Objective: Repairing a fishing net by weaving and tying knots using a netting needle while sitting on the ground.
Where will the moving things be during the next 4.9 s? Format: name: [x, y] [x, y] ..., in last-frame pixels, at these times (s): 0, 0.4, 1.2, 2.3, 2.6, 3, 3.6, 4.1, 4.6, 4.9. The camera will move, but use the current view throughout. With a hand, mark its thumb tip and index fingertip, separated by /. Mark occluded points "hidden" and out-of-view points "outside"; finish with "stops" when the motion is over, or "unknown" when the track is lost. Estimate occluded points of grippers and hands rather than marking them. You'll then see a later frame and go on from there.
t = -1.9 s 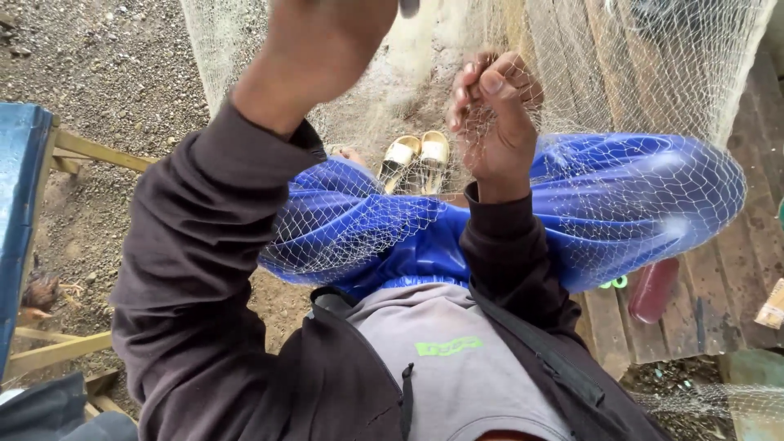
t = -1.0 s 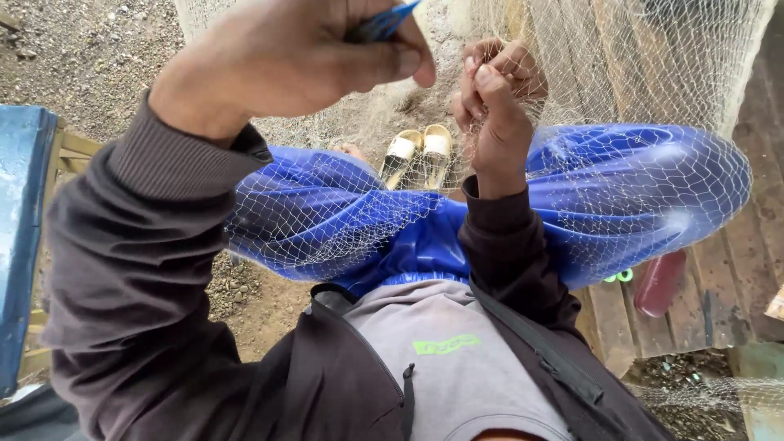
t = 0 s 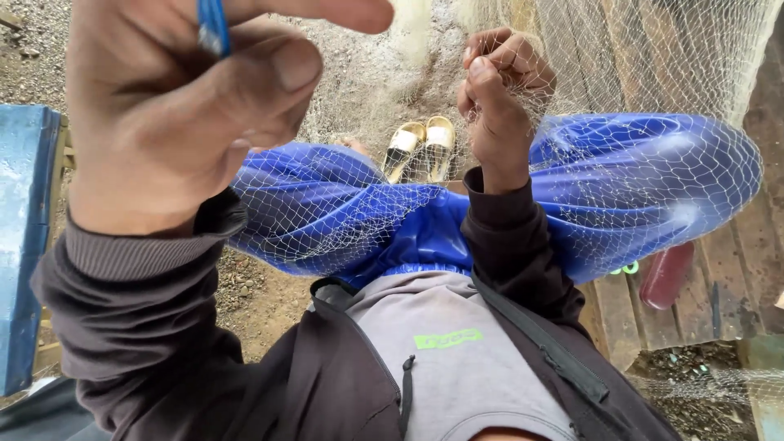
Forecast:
blue netting needle: [212, 27] [177, 194] hidden hidden hidden hidden hidden [466, 99] [444, 39] [451, 54]
white fishing net: [502, 104] [505, 107] [494, 112] [482, 92] [485, 108] [491, 107] [508, 105] [499, 103] [490, 103] [493, 101]
left hand: [292, 51]/[301, 57] [274, 192]/[284, 132] [370, 283]/[394, 250] [380, 279]/[389, 222] [381, 299]/[392, 239] [410, 263]/[418, 217] [378, 265]/[387, 216] [451, 103]/[477, 24] [437, 52]/[448, 28] [478, 79]/[432, 36]
right hand: [476, 64]/[481, 82] [478, 66]/[488, 87] [462, 86]/[474, 105] [508, 23]/[484, 23] [494, 85]/[474, 73] [500, 85]/[475, 70] [521, 60]/[509, 59] [499, 49]/[491, 55] [493, 51]/[481, 59] [464, 91]/[450, 78]

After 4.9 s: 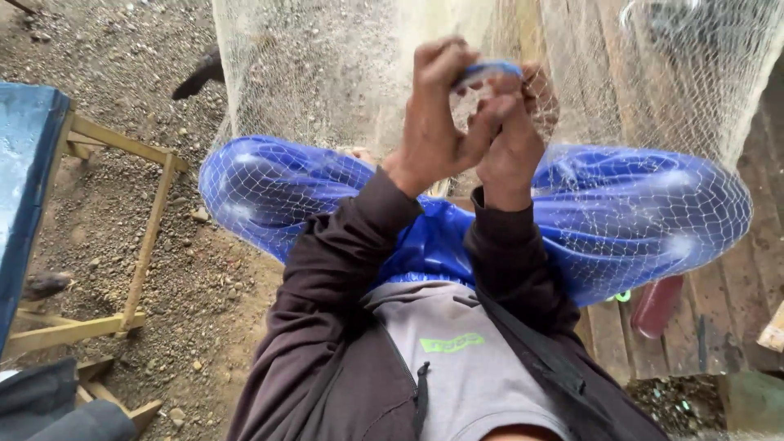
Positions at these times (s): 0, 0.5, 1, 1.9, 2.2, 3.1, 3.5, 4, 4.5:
blue netting needle: [484, 70] [360, 327] [413, 220] [434, 192] [412, 248] [421, 256] [427, 255] stops
white fishing net: [517, 116] [519, 117] [514, 116] [522, 116] [526, 116] [519, 129] stops
left hand: [506, 95]/[469, 52] [402, 296]/[411, 286] [401, 220]/[409, 170] [422, 188]/[439, 155] [407, 225]/[420, 199] [420, 234]/[425, 214] [423, 235]/[431, 212] [428, 236]/[436, 214] [426, 240]/[439, 217]
right hand: [490, 105]/[479, 92] [516, 84]/[496, 81] [514, 72]/[499, 77] [556, 96]/[549, 91] [525, 87]/[518, 90] [536, 95]/[524, 101] [533, 94]/[520, 108] [527, 96]/[520, 108] [519, 100]/[516, 111]

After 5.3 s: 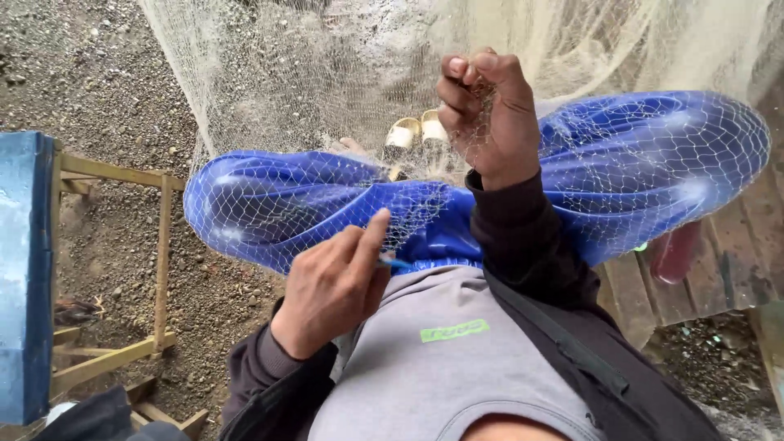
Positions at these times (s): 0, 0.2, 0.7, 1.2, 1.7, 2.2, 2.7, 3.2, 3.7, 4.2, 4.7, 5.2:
blue netting needle: [390, 262] [403, 265] [389, 253] [374, 253] [393, 237] [400, 231] [396, 229] [406, 255] [412, 262] [419, 268] stops
white fishing net: [488, 104] [486, 108] [483, 106] [485, 98] [490, 89] [512, 89] [504, 91] [493, 96] [485, 99] stops
left hand: [381, 250]/[383, 208] [395, 247]/[403, 216] [383, 238]/[391, 204] [384, 237]/[361, 197] [401, 226]/[384, 190] [400, 207]/[401, 196] [399, 206]/[396, 195] [407, 229]/[405, 205] [418, 235]/[413, 211] [427, 241]/[421, 213] [423, 241]/[420, 213] [430, 245]/[425, 217]
right hand: [481, 64]/[482, 79] [479, 69]/[477, 84] [480, 63]/[475, 77] [498, 48]/[472, 61] [492, 49]/[479, 41] [538, 49]/[533, 55] [518, 62]/[517, 56] [470, 75]/[462, 64] [463, 77]/[454, 53] [461, 85]/[457, 75] [464, 75]/[453, 59] [455, 81]/[443, 69]

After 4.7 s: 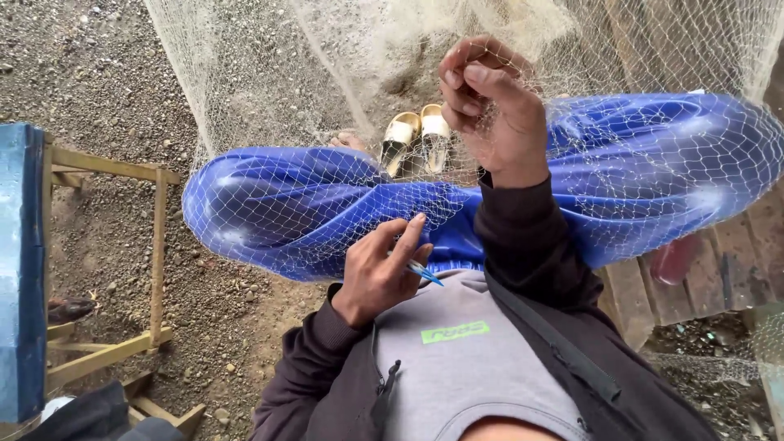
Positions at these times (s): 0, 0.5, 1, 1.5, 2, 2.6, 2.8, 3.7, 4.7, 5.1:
blue netting needle: [419, 269] [422, 273] [413, 269] [382, 266] [370, 266] [403, 269] [402, 267] [415, 52] [324, 99] [426, 65]
left hand: [426, 242]/[423, 215] [433, 246]/[428, 219] [421, 241]/[420, 216] [412, 244]/[410, 220] [400, 244]/[400, 229] [412, 241]/[410, 220] [412, 239]/[410, 218] [403, 55]/[401, 49] [345, 123]/[355, 113] [418, 67]/[423, 57]
right hand: [469, 76]/[459, 60] [461, 82]/[449, 70] [477, 77]/[471, 64] [496, 64]/[491, 60] [504, 73]/[507, 75] [487, 70]/[488, 83] [487, 70]/[490, 79] [485, 66]/[487, 78] [493, 65]/[489, 58] [489, 65]/[487, 77]

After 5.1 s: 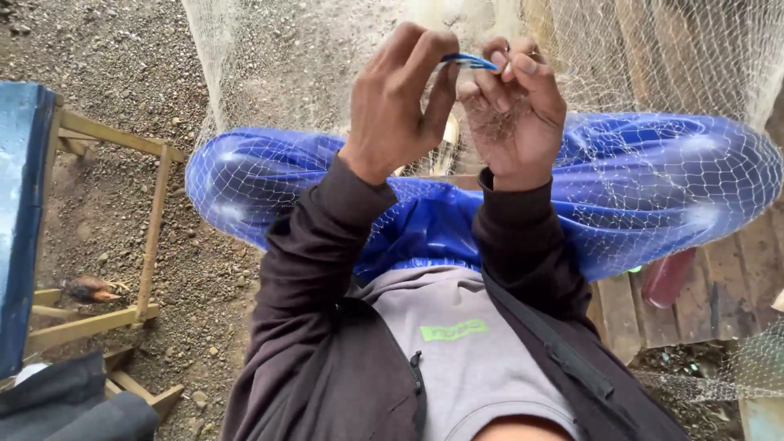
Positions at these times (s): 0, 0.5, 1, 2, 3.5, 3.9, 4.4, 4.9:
blue netting needle: [458, 59] [464, 34] [466, 43] hidden [363, 314] [347, 238] [402, 276] [405, 271]
white fishing net: [505, 108] [502, 105] [496, 105] [503, 92] [492, 95] [492, 99] [494, 104] [491, 116]
left hand: [449, 61]/[456, 51] [441, 32]/[444, 28] [447, 52]/[459, 25] [472, 162]/[487, 167] [434, 250]/[436, 247] [362, 243]/[368, 206] [396, 248]/[414, 224] [399, 244]/[415, 222]
right hand: [520, 64]/[517, 77] [508, 68]/[507, 69] [503, 70]/[501, 50] [494, 57]/[505, 68] [502, 53]/[504, 62] [493, 61]/[499, 62] [502, 74]/[508, 82] [502, 91]/[506, 106]

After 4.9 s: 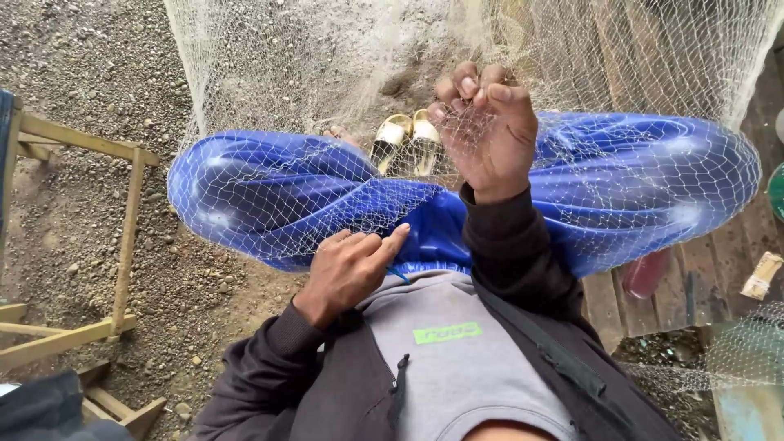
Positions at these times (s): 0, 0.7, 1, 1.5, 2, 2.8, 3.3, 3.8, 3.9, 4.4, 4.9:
blue netting needle: [396, 272] [400, 272] [401, 273] [399, 269] [387, 269] [318, 251] [172, 214] [307, 46] [435, 89] [434, 44] [438, 46]
white fishing net: [480, 116] [474, 117] [471, 118] [470, 118] [481, 111] [509, 106] [492, 102] stops
left hand: [389, 245]/[405, 222] [392, 242]/[410, 222] [395, 242]/[409, 223] [395, 242]/[407, 221] [382, 248]/[396, 221] outside [165, 207]/[140, 219] [281, 42]/[306, 37] [407, 96]/[425, 67] [422, 45]/[432, 28] [433, 51]/[450, 36]
right hand: [492, 92]/[495, 106] [487, 90]/[489, 106] [482, 93]/[491, 102] [481, 90]/[489, 104] [499, 81]/[501, 87] [519, 72]/[516, 83] [509, 67]/[511, 65] [494, 71]/[500, 79] [496, 71]/[499, 77] [490, 73]/[493, 81] [494, 74]/[495, 85]

